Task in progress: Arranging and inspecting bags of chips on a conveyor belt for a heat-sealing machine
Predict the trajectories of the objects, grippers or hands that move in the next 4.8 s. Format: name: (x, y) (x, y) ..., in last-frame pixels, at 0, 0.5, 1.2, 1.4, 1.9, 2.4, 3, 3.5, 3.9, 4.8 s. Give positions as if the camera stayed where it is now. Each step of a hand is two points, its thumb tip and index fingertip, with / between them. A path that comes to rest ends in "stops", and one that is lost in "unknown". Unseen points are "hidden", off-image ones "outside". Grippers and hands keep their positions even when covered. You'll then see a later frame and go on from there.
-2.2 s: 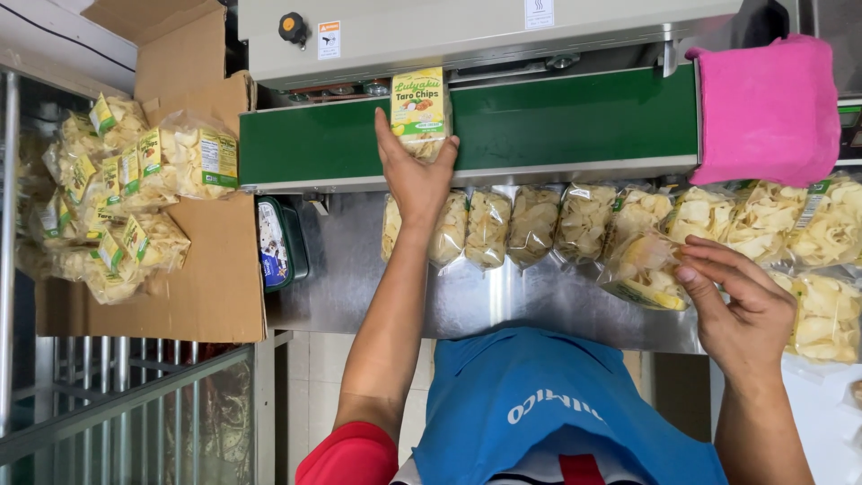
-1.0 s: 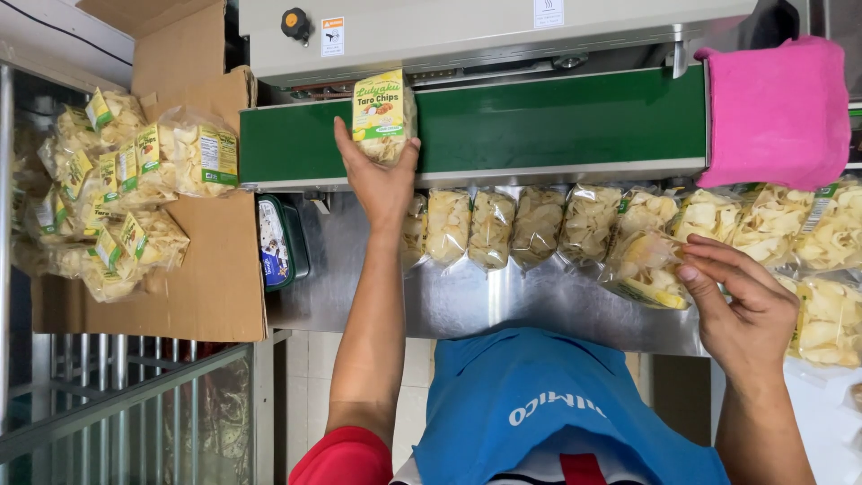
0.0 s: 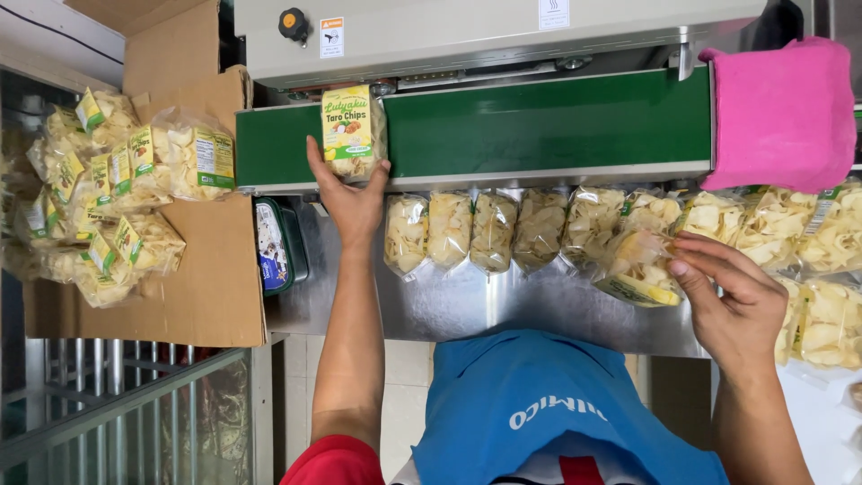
taro chips bag: (352, 132) (326, 107) (326, 107) (326, 107) (326, 107) (326, 107) (326, 107) (215, 143) (144, 171) (419, 268)
taro chips bag: (640, 268) (599, 240) (582, 141) (574, 140) (575, 135) (568, 124) (566, 104) stops
left hand: (384, 161)/(309, 137) (550, 219)/(520, 148) (605, 97)/(579, 93) (608, 82)/(583, 84) (589, 74)/(551, 85) (563, 94)/(527, 89) (304, 197)/(237, 197) (256, 162)/(199, 153) (193, 187)/(132, 190) (398, 305)/(362, 254)
right hand: (672, 261)/(675, 254) (635, 176)/(637, 179) (639, 76)/(634, 96) (637, 72)/(631, 91) (634, 53)/(625, 54) (615, 70)/(603, 70) (638, 241)/(632, 242) (560, 260)/(559, 255) (500, 240)/(499, 232) (436, 289)/(453, 223)

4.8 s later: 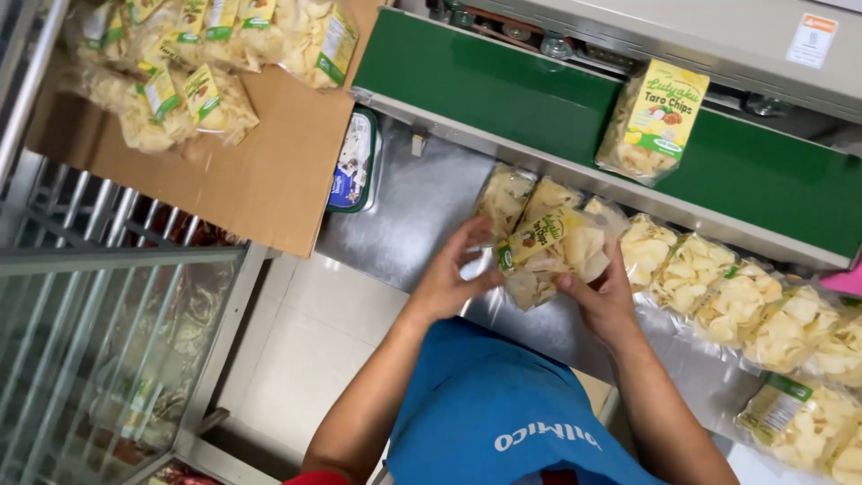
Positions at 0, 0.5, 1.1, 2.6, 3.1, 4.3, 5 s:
taro chips bag: (552, 249) (520, 224) (388, 164) (218, 71) stops
taro chips bag: (653, 121) (653, 121) (653, 121) (548, 87) (541, 65) (515, 60) (493, 15)
taro chips bag: (323, 46) (318, 27) (269, 40) (248, 8) stops
left hand: (506, 277)/(480, 211) (336, 43)/(271, 4) (254, 58)/(224, 26) (570, 143)/(514, 60) (555, 103)/(512, 30) (509, 112)/(449, 50) (487, 242)/(480, 241)
right hand: (554, 277)/(591, 217) (510, 254)/(548, 208) (361, 174)/(413, 120) (573, 286)/(589, 275) (676, 323)/(691, 306) (659, 319)/(664, 301) (616, 290)/(623, 273)

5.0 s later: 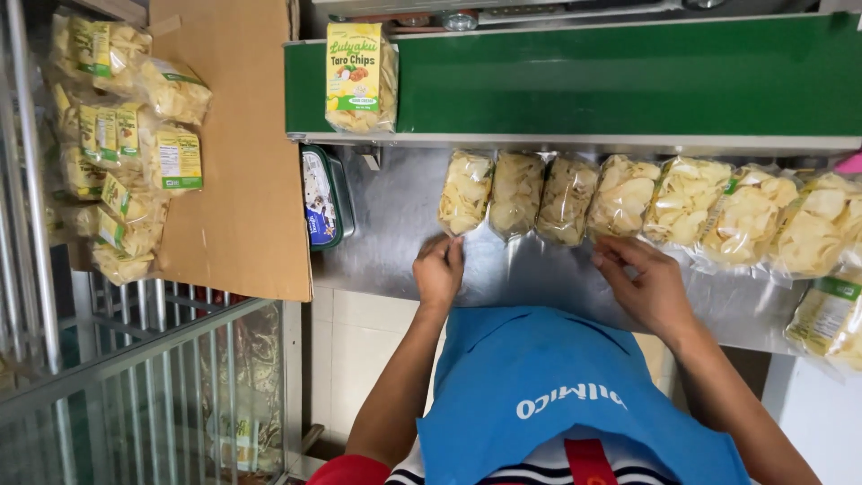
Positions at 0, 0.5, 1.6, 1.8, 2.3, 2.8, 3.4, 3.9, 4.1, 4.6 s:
taro chips bag: (465, 193) (508, 252) (737, 131) (747, 92) (753, 62) (742, 52) (724, 47) (662, 71) stops
taro chips bag: (516, 194) (516, 194) (516, 194) (516, 194) (516, 194) (516, 194) (516, 194) (516, 194) (518, 198) (492, 218)
left hand: (463, 239)/(457, 239) (516, 246)/(512, 248) (745, 32)/(740, 46) (794, 60)/(732, 30) (829, 26)/(769, 3) (770, 17)/outside (725, 24)/(704, 6) (513, 207)/(484, 177) (529, 255)/(498, 226) (476, 241)/(473, 243)
right hand: (593, 260)/(595, 240) (525, 262)/(520, 230) (796, 68)/(782, 85) (800, 42)/(784, 60) (800, 22)/(785, 39) (784, 4)/(786, 4) (773, 19)/(742, 24) (714, 205)/(707, 198) (655, 234)/(653, 221) (538, 262)/(534, 239)

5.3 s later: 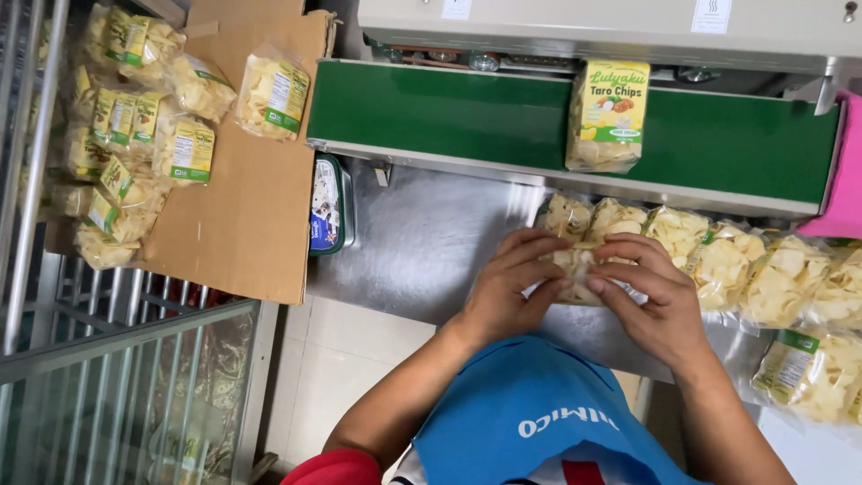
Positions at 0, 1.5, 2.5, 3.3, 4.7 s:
taro chips bag: (607, 116) (607, 116) (535, 85) (497, 86) (437, 88)
taro chips bag: (576, 273) (632, 261) (669, 258) (682, 259) (689, 250)
left hand: (570, 280)/(566, 274) (642, 247)/(639, 243) (541, 134)/(475, 80) (503, 134)/(436, 81) (447, 134)/(379, 86)
right hand: (589, 282)/(592, 267) (656, 252)/(657, 247) (715, 249)/(712, 248) (727, 246)/(726, 246) (748, 223)/(749, 226)

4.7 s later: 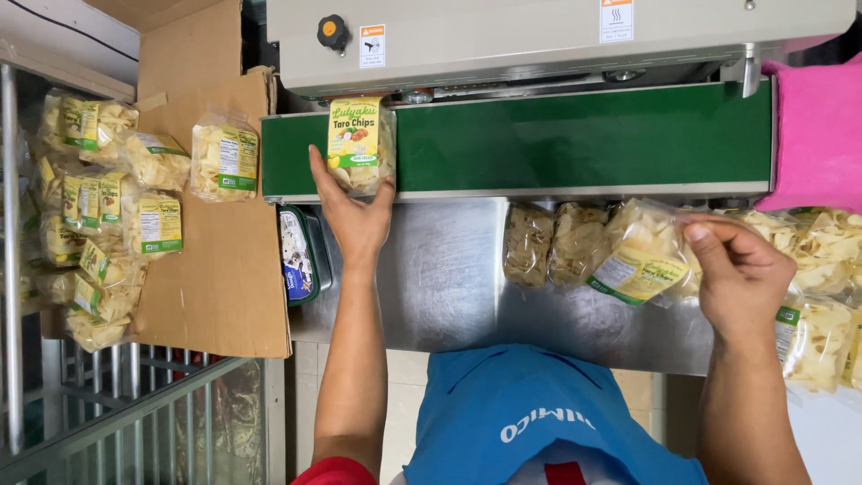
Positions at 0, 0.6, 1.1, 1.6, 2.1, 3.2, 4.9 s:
taro chips bag: (225, 160) (225, 160) (225, 160) (225, 160) (225, 160) (225, 160) (160, 230)
taro chips bag: (361, 145) (357, 115) (357, 115) (357, 115) (357, 115) (357, 115) (188, 237)
taro chips bag: (641, 256) (632, 153) (623, 143) (622, 139) (612, 137) (549, 125) (549, 125)
taro chips bag: (527, 244) (527, 244) (527, 244) (527, 244) hidden (510, 265) (480, 278)
left hand: (387, 180)/(311, 147) (616, 204)/(590, 140) (623, 170)/(602, 118) (624, 170)/(605, 131) (615, 184)/(579, 142) (508, 298)/(501, 260) (168, 254)/(157, 245)
right hand: (691, 225)/(692, 227) (697, 105)/(691, 119) (685, 84)/(678, 99) (679, 71)/(681, 78) (682, 119)/(675, 113) (507, 300)/(510, 257) (509, 280)/(516, 259)

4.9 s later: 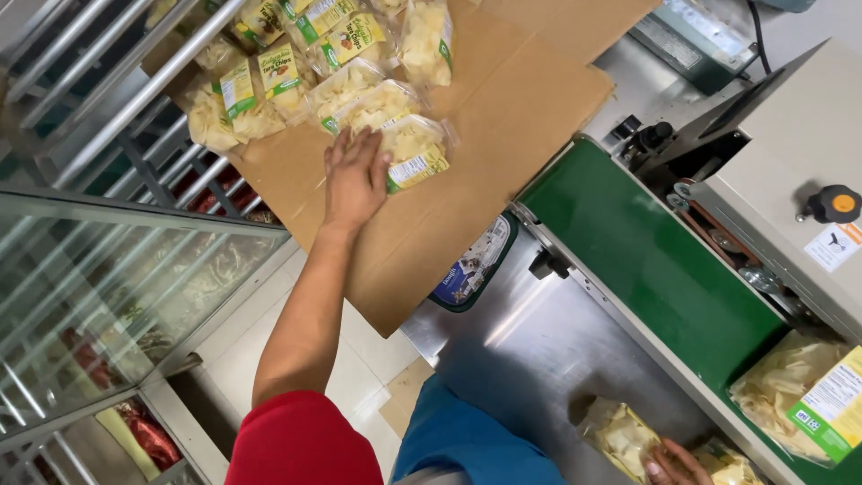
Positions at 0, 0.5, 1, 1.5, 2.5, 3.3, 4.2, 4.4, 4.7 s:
taro chips bag: (412, 151) (324, 198) (295, 136) stops
taro chips bag: (803, 396) (803, 396) (803, 396) (725, 299) (744, 311) (819, 356) stops
taro chips bag: (622, 436) (614, 432) (633, 467) outside outside outside outside outside outside
left hand: (394, 159)/(383, 134) (335, 223)/(296, 207) (395, 190)/(353, 165) (789, 434)/(759, 338) (768, 378)/(744, 298) (779, 426)/(765, 364) outside outside outside
right hand: (644, 462)/(656, 443) (639, 457)/(647, 444) outside/(652, 475) outside outside outside outside outside outside

